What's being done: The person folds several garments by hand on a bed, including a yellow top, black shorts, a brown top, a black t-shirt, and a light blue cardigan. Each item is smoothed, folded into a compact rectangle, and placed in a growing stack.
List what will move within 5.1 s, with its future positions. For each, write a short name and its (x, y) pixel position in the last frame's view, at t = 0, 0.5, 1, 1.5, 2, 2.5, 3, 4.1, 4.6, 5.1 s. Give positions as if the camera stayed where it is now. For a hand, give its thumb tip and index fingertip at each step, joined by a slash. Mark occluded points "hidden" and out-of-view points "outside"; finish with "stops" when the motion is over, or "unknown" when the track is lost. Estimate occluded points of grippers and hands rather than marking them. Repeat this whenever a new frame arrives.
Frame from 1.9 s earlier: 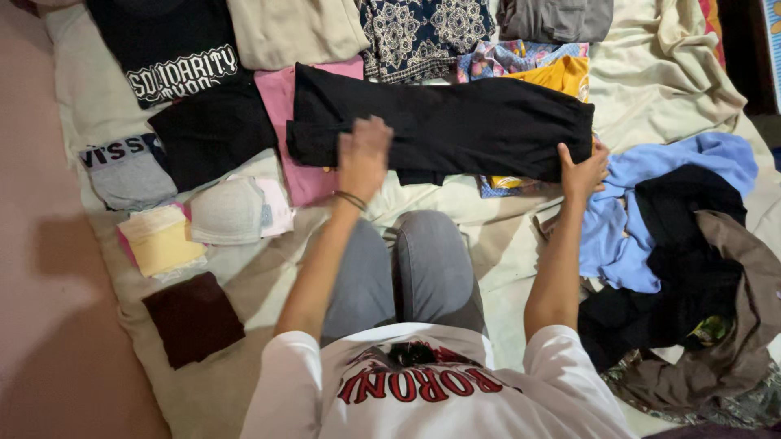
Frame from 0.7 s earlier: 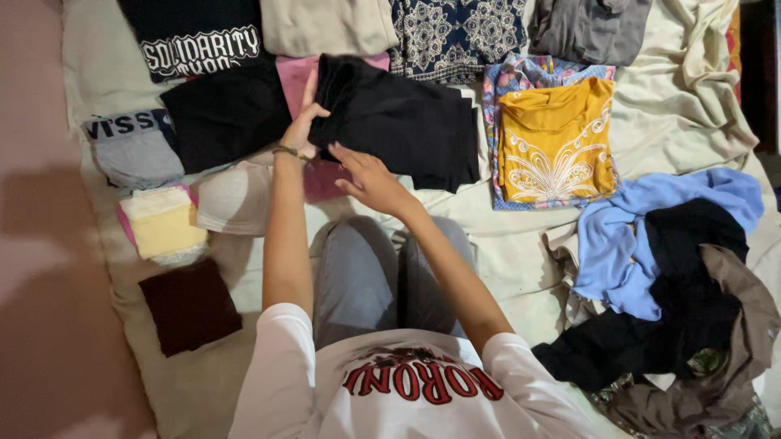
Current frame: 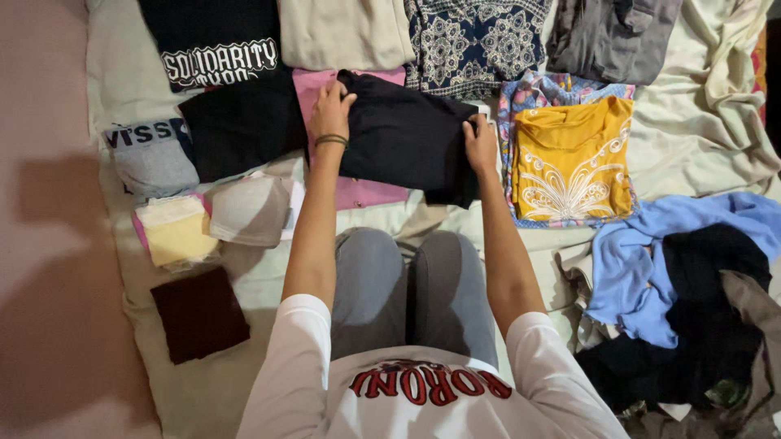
black shorts: (406, 132) (406, 127) (368, 122) (371, 139) (374, 160) (366, 155) (320, 139) (265, 119) (274, 131) (273, 116)
left hand: (353, 96)/(342, 93) (414, 168)/(393, 121) (412, 172)/(396, 161) (393, 195)/(387, 177) (395, 221)/(390, 202) (293, 207)/(313, 174) (284, 144)/(259, 112) (239, 112)/(213, 89) (278, 130)/(258, 102) (379, 143)/(373, 107)
right hand: (467, 122)/(475, 116) (457, 145)/(470, 141) (369, 116)/(367, 95) (419, 145)/(397, 151) (412, 143)/(383, 141) (412, 151)/(384, 139) (356, 129)/(375, 89) (289, 127)/(280, 102) (283, 151)/(270, 118) (509, 237)/(510, 226)

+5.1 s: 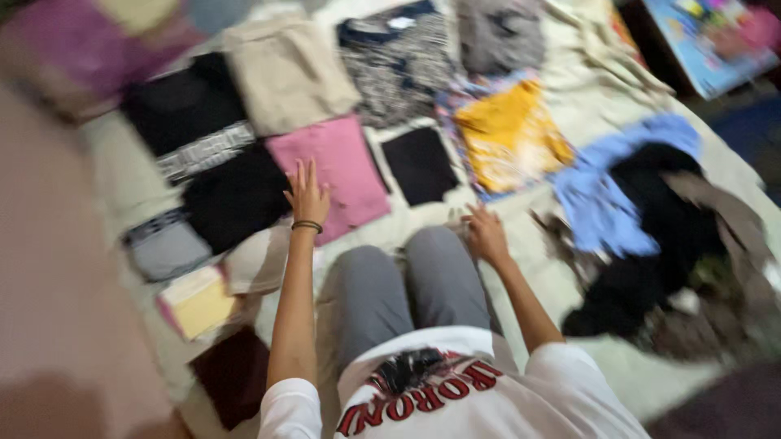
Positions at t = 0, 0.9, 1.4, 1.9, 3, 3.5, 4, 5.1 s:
taupe brown garment: (732, 250) (732, 250) (746, 252) (629, 260) (384, 198) (380, 246) (402, 237) (378, 230)
left hand: (326, 188)/(311, 160) (540, 295)/(540, 280) (550, 288)/(572, 272) (552, 254)/(557, 242) (261, 171)/(270, 150) (259, 207)/(254, 198) (394, 251)/(386, 236) (405, 238)/(401, 226)
right hand: (465, 227)/(461, 218) (627, 283)/(638, 280) (694, 271)/(716, 271) (551, 276)/(539, 272) (472, 207)/(466, 175) (461, 209)/(459, 215) (465, 223)/(475, 217) (453, 212)/(451, 190)

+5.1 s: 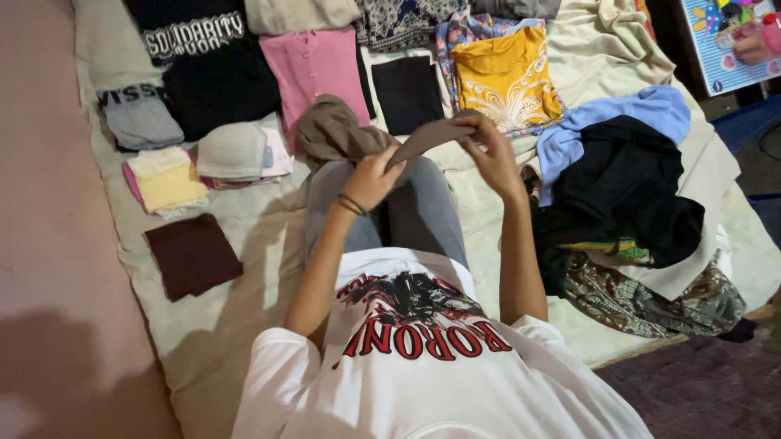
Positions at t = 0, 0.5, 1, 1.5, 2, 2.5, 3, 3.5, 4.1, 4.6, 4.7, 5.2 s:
taupe brown garment: (378, 140) (403, 147) (412, 165) (450, 110) (427, 73) (397, 41) (465, 119) (454, 180) (445, 151) (455, 58) (454, 69) (446, 91)
left hand: (403, 159)/(402, 148) (351, 157)/(365, 144) (372, 169)/(376, 165) (372, 144)/(385, 122) (319, 56)/(318, 42) outside (418, 194)/(419, 188) (379, 166)/(371, 152) (302, 80)/(296, 73) (174, 25)/(184, 16) (176, 34)/(184, 27) (223, 27)/(223, 18)
right hand: (457, 140)/(460, 116) (480, 140)/(480, 126) (491, 171)/(488, 147) (570, 98)/(566, 73) (663, 38)/(667, 6) outside (658, 80)/(691, 62) (580, 122)/(591, 110) (629, 101)/(629, 101) (726, 84)/(743, 69) (721, 91)/(739, 80) (726, 98)/(743, 84)

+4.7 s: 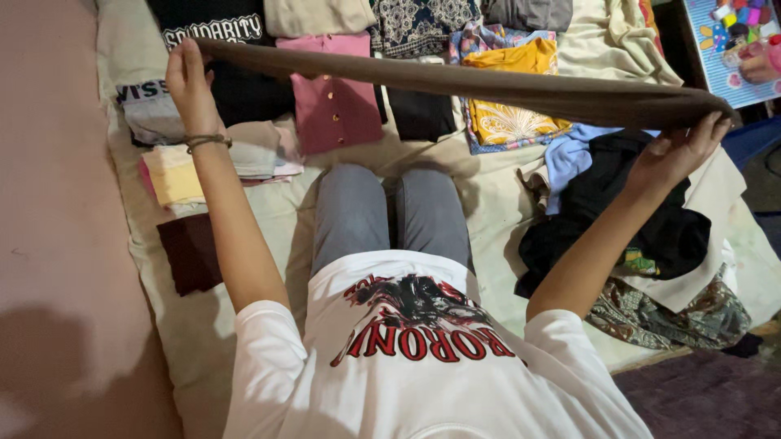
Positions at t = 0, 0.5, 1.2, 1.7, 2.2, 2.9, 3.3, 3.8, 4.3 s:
taupe brown garment: (458, 83) (449, 104) (411, 193) (363, 177) (362, 166) (359, 153) (351, 151) (338, 141) (342, 141)
left hand: (182, 38)/(190, 31) (229, 32)/(229, 23) (262, 178)/(265, 167) (292, 188)/(258, 172) (299, 192)/(280, 167) (285, 133)/(278, 126) (264, 120)/(268, 118) (256, 98)/(262, 95) (242, 90)/(251, 87)
right hand: (716, 114)/(733, 105) (721, 122)/(737, 109) (638, 237)/(625, 227) (467, 147)/(458, 134) (285, 171)/(282, 172) (379, 217)/(373, 201) (415, 193)/(403, 181) (430, 174)/(422, 170) (443, 179)/(425, 169)

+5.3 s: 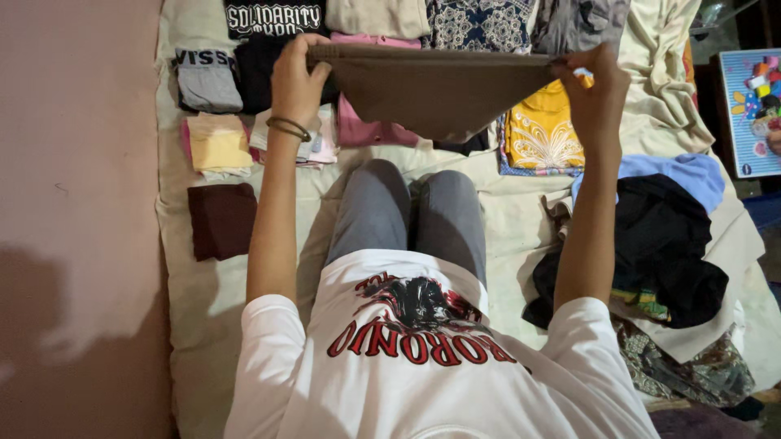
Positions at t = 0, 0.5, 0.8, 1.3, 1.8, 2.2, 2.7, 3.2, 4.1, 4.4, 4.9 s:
taupe brown garment: (433, 88) (440, 62) (443, 71) (450, 54) (408, 72) (394, 81) (387, 67) (394, 100) (393, 113) (391, 119) (394, 111)
left hand: (331, 64)/(320, 39) (334, 15)/(321, 12) (343, 27)/(326, 28) (345, 19)/(329, 4) outside (334, 1)/(325, 0) (327, 1)/outside (334, 122)/(334, 111) (332, 126)/(325, 112) (353, 93)/(333, 78) (357, 95)/(346, 71)
right hand: (558, 69)/(576, 64) (593, 28)/(599, 26) (586, 37)/(591, 33) (612, 63)/(600, 60) (507, 13)/(492, 9) (465, 31)/(455, 26) (473, 33)/(469, 24) (465, 121)/(460, 117) (461, 129)/(457, 124) (429, 112)/(437, 88) (444, 104)/(444, 93)

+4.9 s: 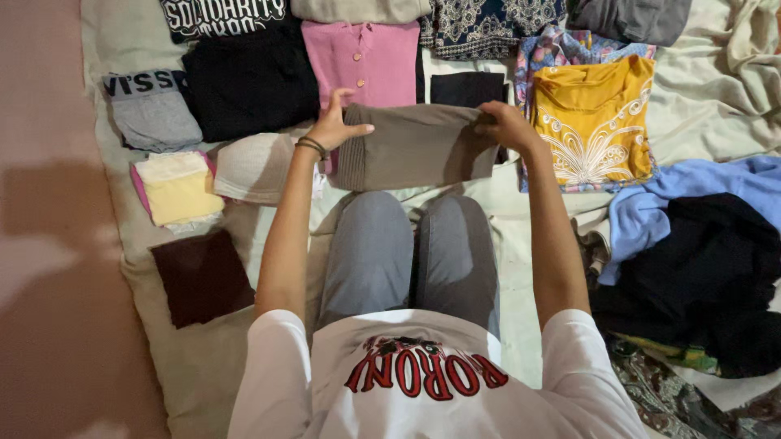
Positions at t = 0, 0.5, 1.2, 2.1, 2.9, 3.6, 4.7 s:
taupe brown garment: (417, 146) (416, 77) (403, 117) (373, 119) (370, 119) (341, 157) (483, 117)
left hand: (373, 129)/(358, 98) (345, 117)/(351, 104) (407, 144)/(402, 108) (331, 106)/(359, 98) (388, 127)/(364, 102) (322, 160)/(354, 146) (459, 150)/(452, 139)
right hand: (478, 130)/(480, 116) (509, 102)/(505, 94) (450, 130)/(478, 126) (371, 139)/(372, 103) (395, 122)/(411, 116) (357, 140)/(366, 102) (499, 119)/(507, 104)

